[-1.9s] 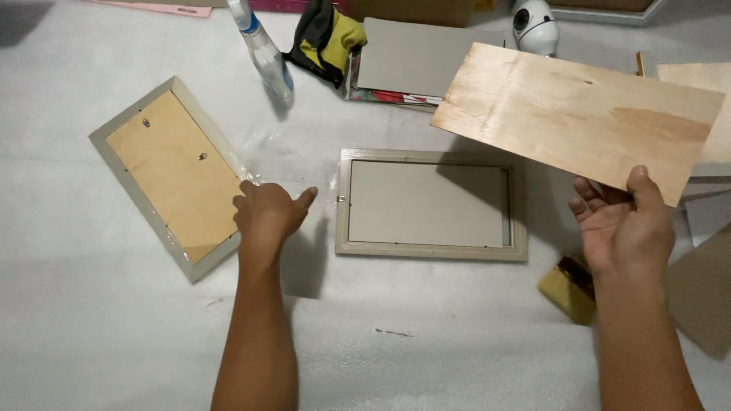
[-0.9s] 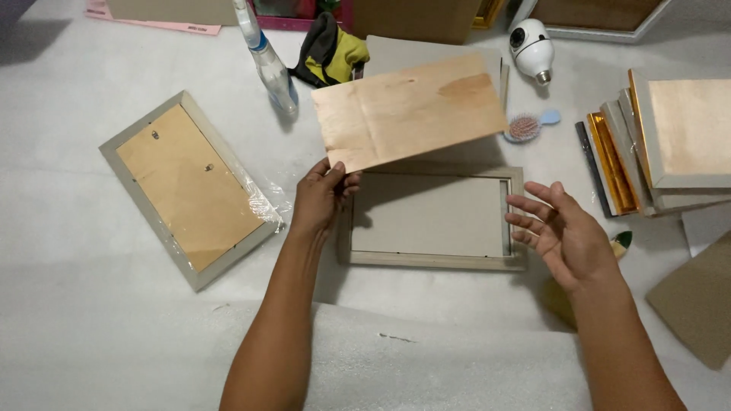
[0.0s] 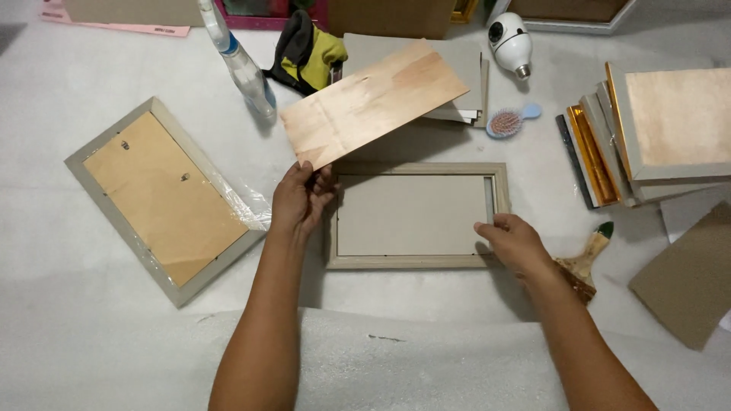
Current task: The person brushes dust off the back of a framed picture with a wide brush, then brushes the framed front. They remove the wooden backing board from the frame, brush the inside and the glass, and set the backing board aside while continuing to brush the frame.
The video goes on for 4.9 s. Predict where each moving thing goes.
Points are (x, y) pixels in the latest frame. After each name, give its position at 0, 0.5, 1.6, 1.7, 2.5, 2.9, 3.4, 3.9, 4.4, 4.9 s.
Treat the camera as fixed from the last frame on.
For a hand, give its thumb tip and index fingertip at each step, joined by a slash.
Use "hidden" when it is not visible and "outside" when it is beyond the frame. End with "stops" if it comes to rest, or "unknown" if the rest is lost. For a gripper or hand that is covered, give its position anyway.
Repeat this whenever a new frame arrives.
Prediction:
plywood backing board: (375, 103) (378, 107) (360, 115) (360, 117) (355, 121) (371, 118) (366, 107) (380, 85) (393, 112) (414, 103)
pale gray cardboard sheet: (411, 215) (419, 212) (446, 237) (447, 236) (472, 218) (492, 208) (571, 138) (509, 68) (417, 53) (417, 53)
left hand: (307, 163)/(313, 158) (312, 165)/(315, 159) (301, 160)/(303, 154) (302, 161)/(304, 156) (295, 167)/(296, 161) (306, 162)/(309, 156) (289, 155)/(298, 148) (291, 148)/(301, 142) (309, 148)/(315, 143) (338, 176)/(320, 167)
right hand: (472, 229)/(493, 223) (476, 226)/(498, 218) (522, 223)/(517, 231) (520, 223)/(513, 225) (526, 218)/(517, 205) (559, 204)/(555, 188) (685, 157)/(701, 141) (551, 90)/(546, 85) (484, 136)/(486, 137) (495, 130)/(492, 130)

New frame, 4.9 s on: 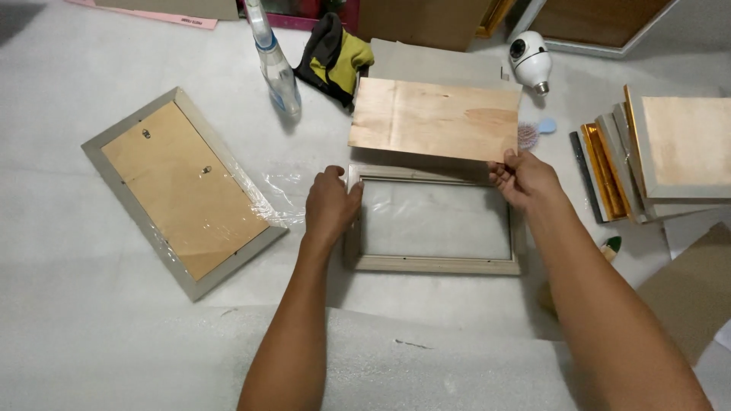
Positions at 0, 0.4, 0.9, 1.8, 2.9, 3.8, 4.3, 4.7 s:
plywood backing board: (435, 120) (420, 131) stops
beige picture frame with glass: (434, 219) (436, 222) (434, 228) (429, 241) stops
wide paintbrush with green-tipped handle: (565, 288) (565, 288) (565, 288) (565, 288) (525, 226) (391, 236) (386, 238) (429, 238)
left hand: (360, 185)/(341, 175) (352, 222)/(338, 212) (353, 221)/(344, 217) (350, 191)/(328, 187) (351, 198)/(337, 163) (349, 195)/(328, 164) (353, 197)/(342, 169) (379, 215)/(386, 193)
right hand: (512, 152)/(508, 152) (510, 173)/(518, 169) (514, 244)/(518, 238) (492, 229)/(510, 210) (531, 201)/(529, 199) (400, 264)/(379, 233) (398, 260)/(368, 231) (424, 266)/(417, 238)

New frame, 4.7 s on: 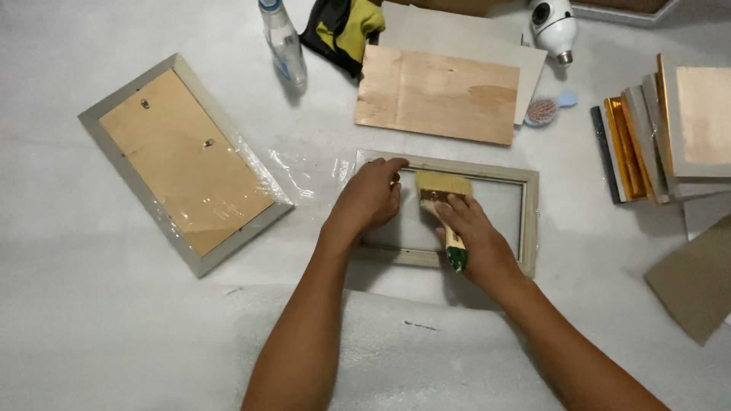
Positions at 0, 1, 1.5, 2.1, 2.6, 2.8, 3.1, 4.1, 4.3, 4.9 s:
wide paintbrush with green-tipped handle: (448, 211) (487, 223) (479, 232) (536, 228) (517, 245) (529, 248) (493, 236) (530, 229) (536, 221) (498, 238)
left hand: (396, 186)/(404, 162) (463, 257)/(456, 190) (409, 192)/(378, 160) (399, 183)/(369, 153) (395, 184)/(368, 157) stops
right hand: (440, 239)/(434, 211) (476, 228)/(469, 207) (475, 242)/(462, 212) (534, 236)/(524, 229) (516, 250)/(501, 246) (526, 246)/(519, 242) (489, 244)/(478, 221) (533, 241)/(529, 224) (535, 232)/(531, 214) (505, 256)/(496, 237)

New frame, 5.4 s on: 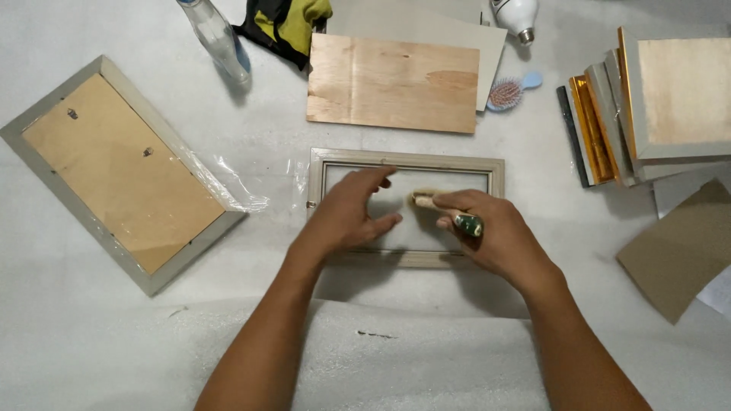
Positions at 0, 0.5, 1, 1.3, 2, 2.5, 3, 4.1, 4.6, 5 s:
wide paintbrush with green-tipped handle: (440, 211) (430, 222) (404, 189) (389, 205) (341, 162) (348, 183) (354, 192) (404, 239) (429, 222) (451, 220)
left hand: (395, 222)/(393, 168) (412, 236)/(416, 228) (393, 206)/(395, 190) (375, 226)/(377, 215) (337, 185)/(332, 174) (342, 208)/(339, 188) (345, 213)/(345, 202) (341, 164)/(332, 143) (345, 167)/(326, 141) (344, 167)/(323, 142)
right hand: (446, 223)/(435, 204) (493, 227)/(479, 173) (491, 212)/(480, 184) (490, 212)/(480, 186) (487, 215)/(479, 189) (480, 216)/(474, 191) (475, 220)/(470, 192) (409, 254)/(413, 238) (435, 243)/(435, 221) (456, 235)/(472, 238)

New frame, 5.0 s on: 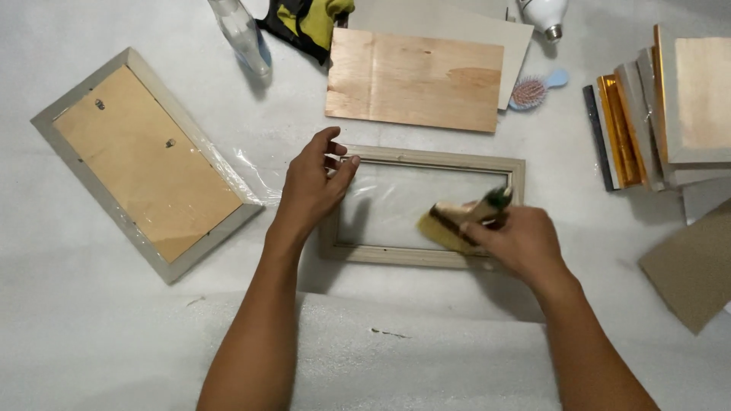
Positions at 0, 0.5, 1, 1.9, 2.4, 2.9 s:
wide paintbrush with green-tipped handle: (463, 218) (527, 189) (532, 180) (454, 228) (339, 216) (499, 210)
left hand: (357, 159)/(337, 133) (351, 159)/(332, 129) (352, 159)/(336, 134) (334, 134)/(314, 106) (315, 126)/(298, 98) (320, 126)/(301, 98)
right hand: (467, 232)/(484, 236) (521, 196)/(533, 195) (528, 176)/(534, 175) (464, 242)/(456, 232) (343, 225)/(339, 222) (508, 215)/(506, 205)

